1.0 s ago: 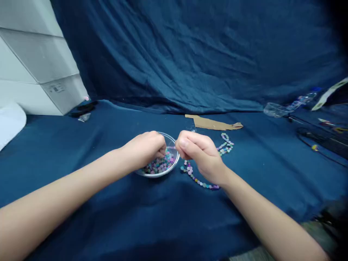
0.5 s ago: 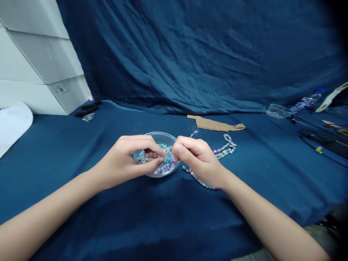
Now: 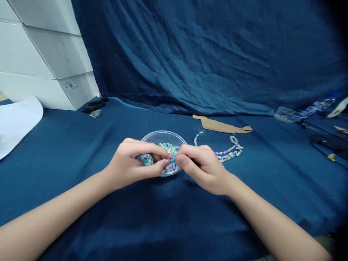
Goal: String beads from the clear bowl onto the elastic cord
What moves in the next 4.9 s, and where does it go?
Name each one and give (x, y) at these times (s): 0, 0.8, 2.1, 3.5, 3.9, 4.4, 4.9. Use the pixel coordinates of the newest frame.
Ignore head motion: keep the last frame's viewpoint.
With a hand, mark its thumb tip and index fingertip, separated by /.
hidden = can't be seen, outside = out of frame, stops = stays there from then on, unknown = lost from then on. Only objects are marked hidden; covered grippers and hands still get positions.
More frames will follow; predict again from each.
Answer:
elastic cord strung with pastel beads: (224, 156) (224, 156) (231, 155) (229, 155) stops
small pink bead: (170, 159) (170, 160) (176, 154) (175, 151) (174, 151) (174, 152) (176, 154)
left hand: (169, 162)/(170, 161) (169, 163)/(171, 162) (175, 156)/(173, 159) (174, 154)/(179, 148) (173, 156)/(173, 144) (173, 159)/(174, 148) (177, 160)/(177, 143)
right hand: (176, 160)/(183, 171) (175, 161)/(184, 171) (177, 158)/(186, 171) (181, 157)/(186, 169) (180, 155)/(183, 168) (178, 157)/(185, 170) (178, 156)/(174, 157)

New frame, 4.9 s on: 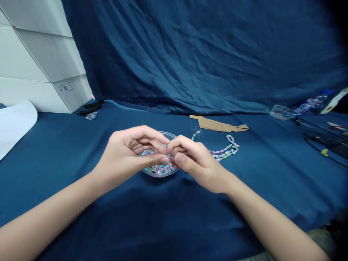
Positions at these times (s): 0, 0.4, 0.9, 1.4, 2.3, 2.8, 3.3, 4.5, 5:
elastic cord strung with pastel beads: (220, 155) (232, 151) (234, 150) (221, 156) (219, 156) (218, 156) (218, 156) (229, 152) (219, 154)
small lilac bead: hidden hidden hidden hidden hidden hidden hidden (174, 150) (170, 156)
left hand: (170, 163)/(170, 145) (181, 142)/(182, 138) (170, 150)/(170, 154) (169, 164)/(171, 154) (168, 164)/(171, 153) (168, 161)/(173, 152) (168, 162)/(169, 146) (174, 150)/(173, 152) (169, 164)/(169, 156)
right hand: (171, 158)/(168, 159) (191, 145)/(195, 162) (192, 137)/(200, 156) (176, 156)/(187, 169) (173, 159)/(185, 170) (170, 163)/(185, 171) (168, 165)/(167, 161) (188, 140)/(195, 158) (177, 154)/(188, 169)

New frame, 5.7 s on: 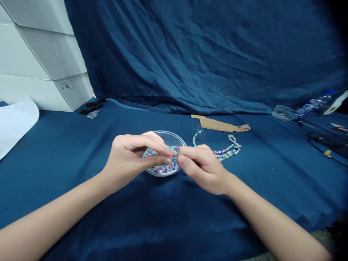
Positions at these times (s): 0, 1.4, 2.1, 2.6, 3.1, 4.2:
elastic cord strung with pastel beads: (222, 154) (243, 149) (228, 152) (227, 153) (225, 153) hidden
left hand: (172, 163)/(173, 158) (169, 148)/(167, 154) (175, 159)/(174, 149) (176, 159)/(175, 150) (177, 160)/(175, 149) (292, 132)/(275, 141)
right hand: (176, 161)/(193, 171) (201, 130)/(206, 150) (186, 152)/(190, 165) (181, 155)/(188, 167) (176, 154)/(188, 166) unknown

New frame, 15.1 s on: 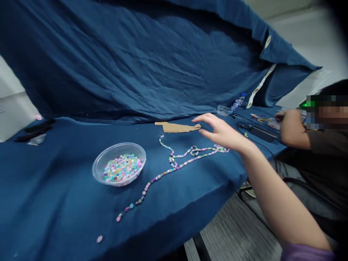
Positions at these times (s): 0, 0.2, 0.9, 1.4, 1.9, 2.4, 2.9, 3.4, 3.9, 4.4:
elastic cord strung with pastel beads: hidden (161, 176) (155, 162) (159, 161) (157, 160) (160, 160) (168, 158) (170, 158) (164, 162) (157, 163)
right hand: (201, 133)/(193, 124) (121, 142)/(120, 110) (99, 155)/(102, 162) (117, 154)/(115, 161) (101, 155)/(106, 161) (101, 159)/(106, 163) (116, 151)/(121, 155) (127, 157)/(129, 159) (124, 158)/(124, 159) (125, 160)/(124, 161)

